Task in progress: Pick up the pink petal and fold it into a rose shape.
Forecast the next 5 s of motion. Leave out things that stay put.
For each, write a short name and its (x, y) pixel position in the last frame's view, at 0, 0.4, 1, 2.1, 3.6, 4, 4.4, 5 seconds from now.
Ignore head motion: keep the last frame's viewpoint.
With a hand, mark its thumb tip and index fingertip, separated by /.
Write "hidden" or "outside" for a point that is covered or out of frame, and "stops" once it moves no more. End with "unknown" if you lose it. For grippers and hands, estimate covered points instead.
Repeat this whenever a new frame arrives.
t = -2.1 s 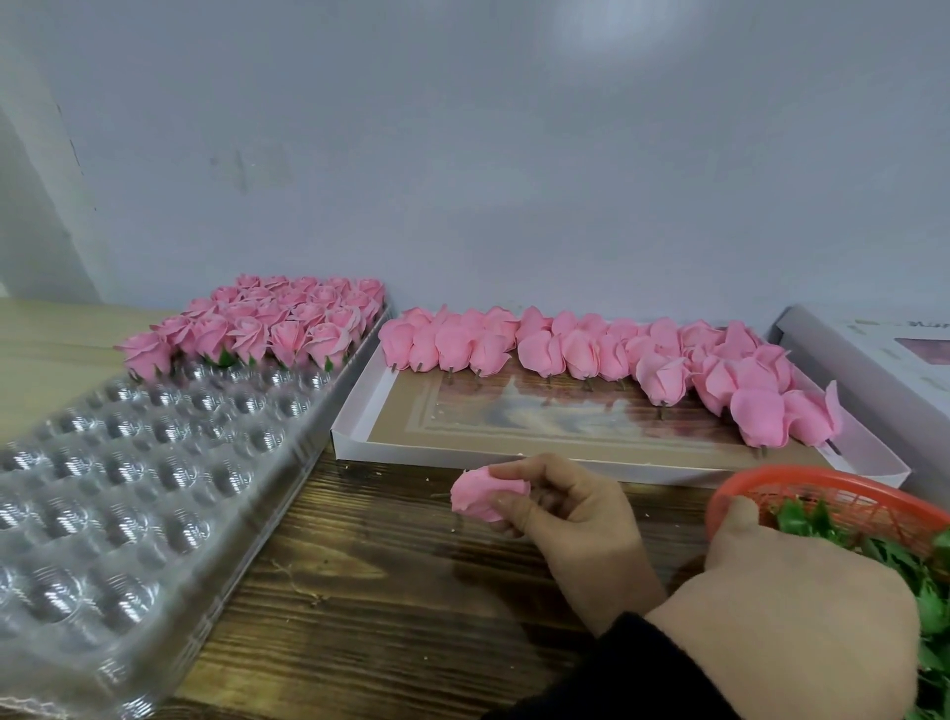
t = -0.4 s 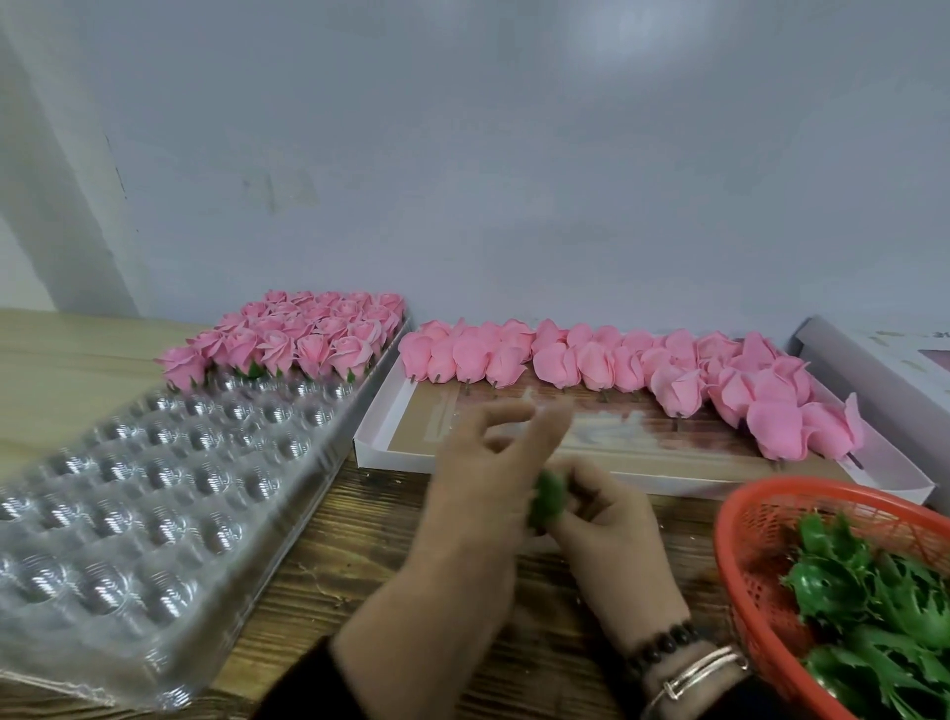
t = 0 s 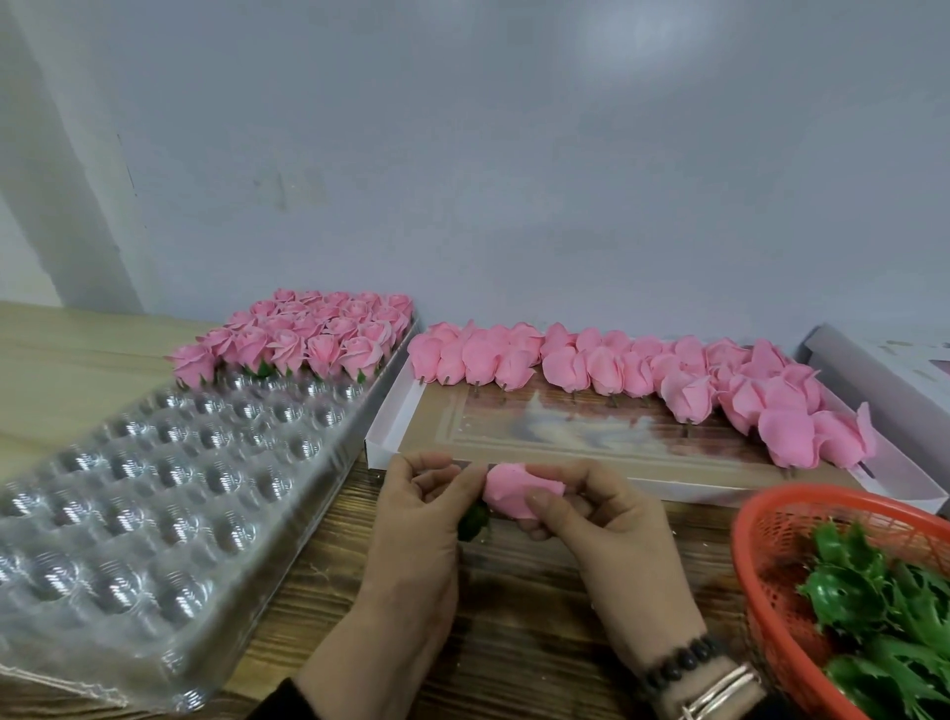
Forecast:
pink foam rose: (517, 490) (503, 505) (503, 498) (499, 486) (538, 483) (498, 536) (420, 479) (438, 486)
green plastic calyx: (473, 520) (438, 504) (477, 523) (447, 496) (505, 481) (486, 492) (467, 505) (479, 514)
left hand: (491, 468)/(460, 458) (427, 447)/(434, 451) (467, 452)/(493, 475) (426, 444)/(467, 456) (480, 501)/(496, 431) (513, 538)/(533, 531) (468, 449)/(496, 435) (489, 461)/(528, 465)
right hand: (521, 500)/(522, 481) (500, 514)/(500, 498) (487, 511)/(492, 467) (498, 505)/(498, 473) (529, 488)/(531, 479) (480, 532)/(472, 535) (473, 537)/(492, 489) (454, 553)/(486, 496)

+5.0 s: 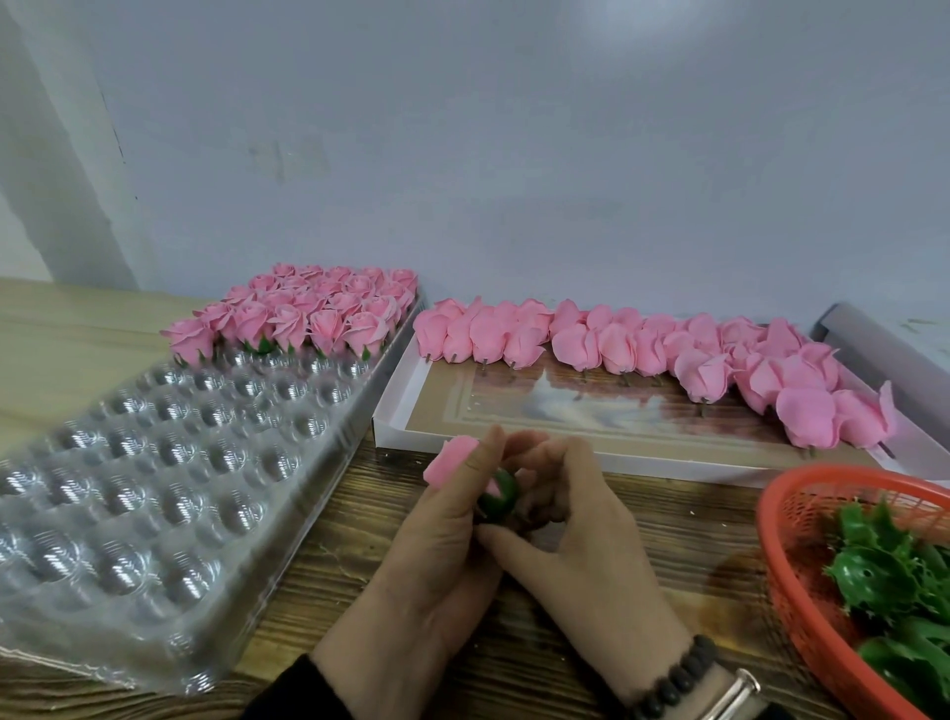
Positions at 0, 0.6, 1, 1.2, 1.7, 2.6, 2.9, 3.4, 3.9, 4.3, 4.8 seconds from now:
pink foam rose: (454, 465) (489, 475) (523, 493) (531, 482) (509, 509) (551, 509) (532, 498) stops
left hand: (508, 440)/(548, 444) (536, 478)/(519, 507) (560, 528)/(553, 479) (563, 529)/(539, 469) (541, 514)/(555, 525) (590, 518)/(590, 531) (585, 507)/(576, 516) (561, 501)/(609, 520) (587, 500)/(586, 495) (564, 504)/(597, 483) (581, 516)/(598, 516)
right hand: (471, 534)/(504, 476) (514, 482)/(529, 428) (506, 500)/(507, 496) (532, 484)/(533, 467) (498, 514)/(490, 510) (486, 515)/(479, 474) (494, 551)/(492, 439) (512, 475)/(473, 470) (485, 560)/(493, 429) (521, 471)/(473, 469) (485, 559)/(483, 437)

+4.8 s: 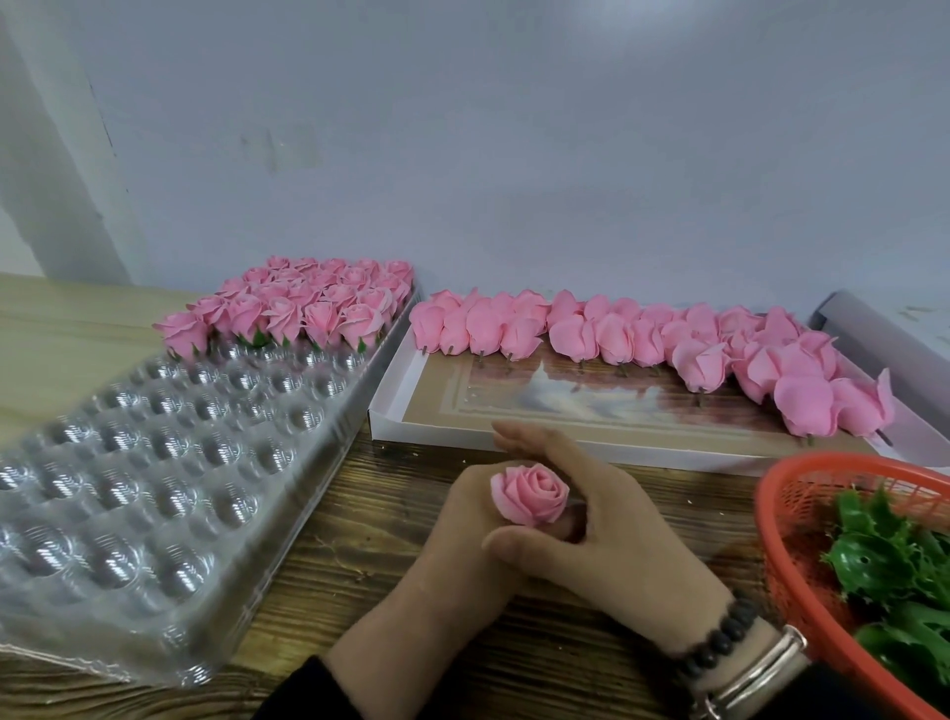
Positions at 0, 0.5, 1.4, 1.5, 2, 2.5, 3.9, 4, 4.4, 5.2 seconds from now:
pink foam rose: (530, 494) (543, 493) (567, 491) (554, 508) (531, 504) (540, 495) hidden hidden (554, 517) (537, 498)
left hand: (578, 505)/(595, 505) (559, 492)/(560, 433) (599, 520)/(616, 498) (599, 551)/(610, 530) (573, 500)/(588, 517) (583, 503)/(603, 508) (562, 492)/(577, 457) (578, 501)/(590, 452) (574, 534)/(596, 543) (577, 504)/(592, 514)
right hand: (482, 549)/(480, 427) (500, 477)/(451, 469) (516, 467)/(472, 451) (491, 494)/(451, 479) (522, 453)/(483, 431) (480, 525)/(470, 444) (508, 463)/(468, 466) (504, 477)/(461, 478) (493, 503)/(453, 455) (481, 525)/(467, 441)

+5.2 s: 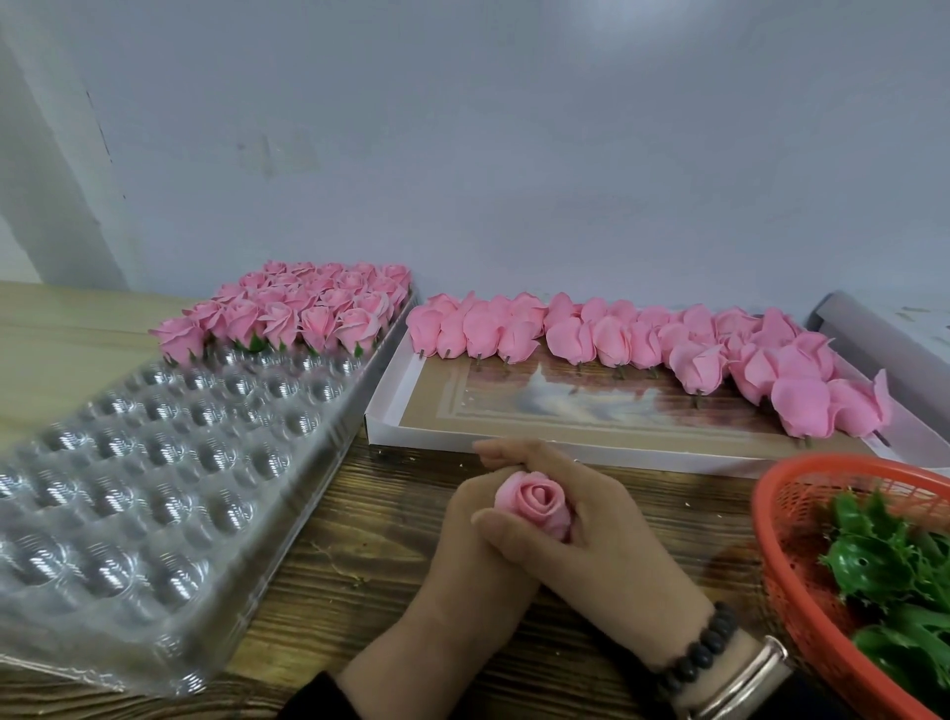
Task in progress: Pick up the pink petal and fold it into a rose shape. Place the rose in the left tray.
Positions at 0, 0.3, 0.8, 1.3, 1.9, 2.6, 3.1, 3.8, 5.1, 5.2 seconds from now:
pink foam rose: (533, 503) (485, 470) (490, 478) (501, 494) (528, 488) (539, 472) (522, 466) (249, 259) (232, 326) (232, 326)
green plastic calyx: hidden hidden hidden hidden hidden hidden (540, 506) (275, 296) hidden hidden
left hand: (573, 508)/(588, 518) (547, 475)/(548, 475) (536, 489)/(540, 478) (542, 503)/(564, 490) (570, 548)/(545, 421) (549, 496)/(547, 444) (553, 481)/(518, 430) (280, 274)/(243, 221) (230, 361)/(219, 348) (234, 355)/(219, 341)
right hand: (475, 531)/(462, 446) (501, 498)/(499, 428) (497, 515)/(486, 444) (484, 524)/(456, 470) (518, 508)/(500, 488) (518, 483)/(529, 448) (593, 430)/(569, 426) (549, 469)/(538, 456) (543, 487)/(528, 461) (544, 485)/(530, 450)

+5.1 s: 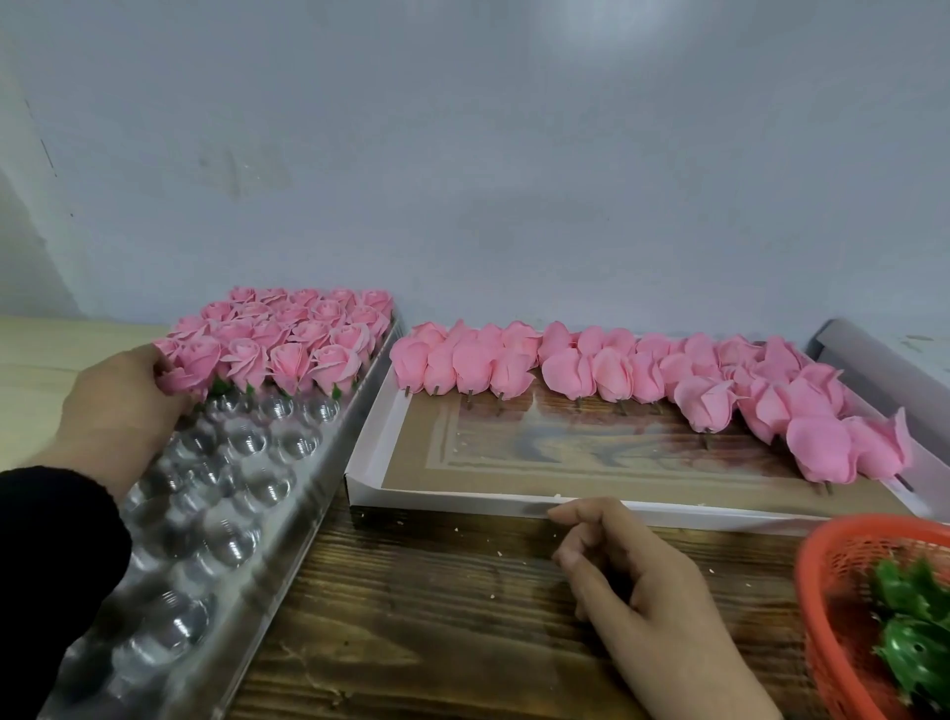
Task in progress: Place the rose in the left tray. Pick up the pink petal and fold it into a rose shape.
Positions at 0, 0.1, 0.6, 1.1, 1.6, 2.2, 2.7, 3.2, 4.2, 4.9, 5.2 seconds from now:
pink foam rose: (190, 367) (190, 368) (164, 392) stops
pink foam rose: (705, 404) (705, 404) (705, 404) (705, 404) (705, 404) (703, 397) (702, 392) (685, 377) (552, 554) (528, 544) (535, 551)
left hand: (188, 404)/(175, 391) (193, 398)/(176, 383) (356, 393)/(365, 400) (568, 541)/(579, 617) (565, 535)/(577, 596) (571, 540)/(580, 607) (578, 541)/(581, 604) (570, 534)/(580, 597) (648, 614)/(630, 554) (609, 576)/(606, 523) (626, 585)/(614, 546)
right hand: (554, 561)/(539, 538) (554, 559)/(540, 525) (555, 556)/(542, 541) (566, 550)/(547, 532) (600, 543)/(582, 542) (646, 421)/(640, 403) (660, 434)/(666, 416) (641, 421)/(659, 403) (672, 544)/(575, 585) (593, 596)/(573, 553) (526, 606)/(533, 583)

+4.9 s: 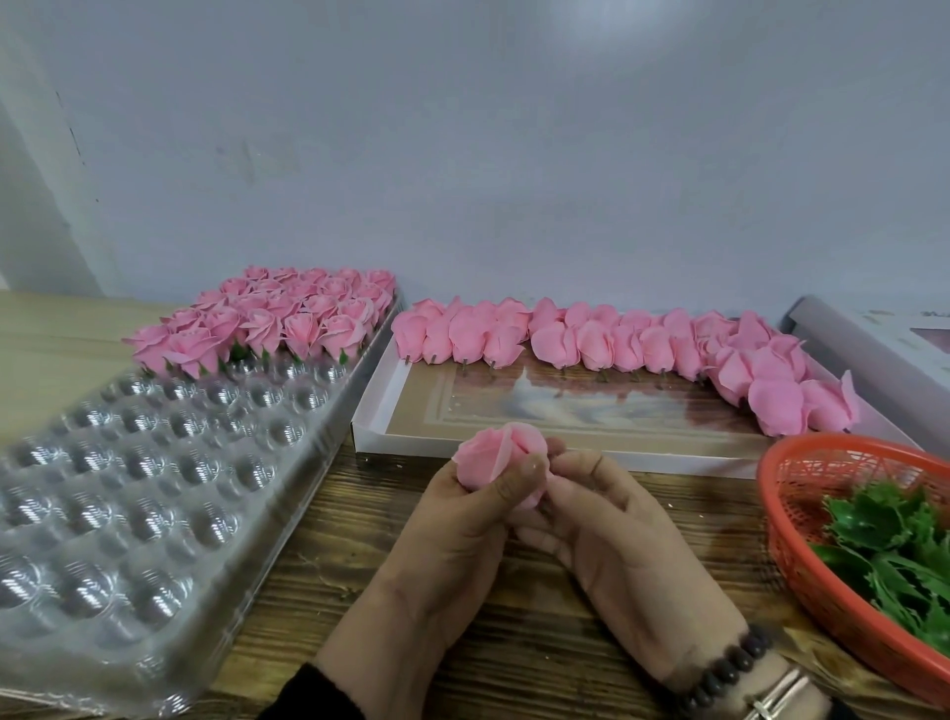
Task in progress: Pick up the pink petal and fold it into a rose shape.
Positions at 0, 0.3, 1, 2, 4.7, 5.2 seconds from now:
pink foam rose: (502, 459) (509, 467) (508, 481) (523, 494) (543, 511) (545, 511)
left hand: (560, 468)/(571, 450) (574, 477)/(577, 468) (555, 497)/(525, 407) (587, 513)/(590, 503) unknown
right hand: (552, 495)/(543, 474) (502, 515)/(509, 500) (505, 531)/(507, 454) (524, 498)/(505, 473) (532, 501)/(549, 500) (539, 498)/(553, 494)

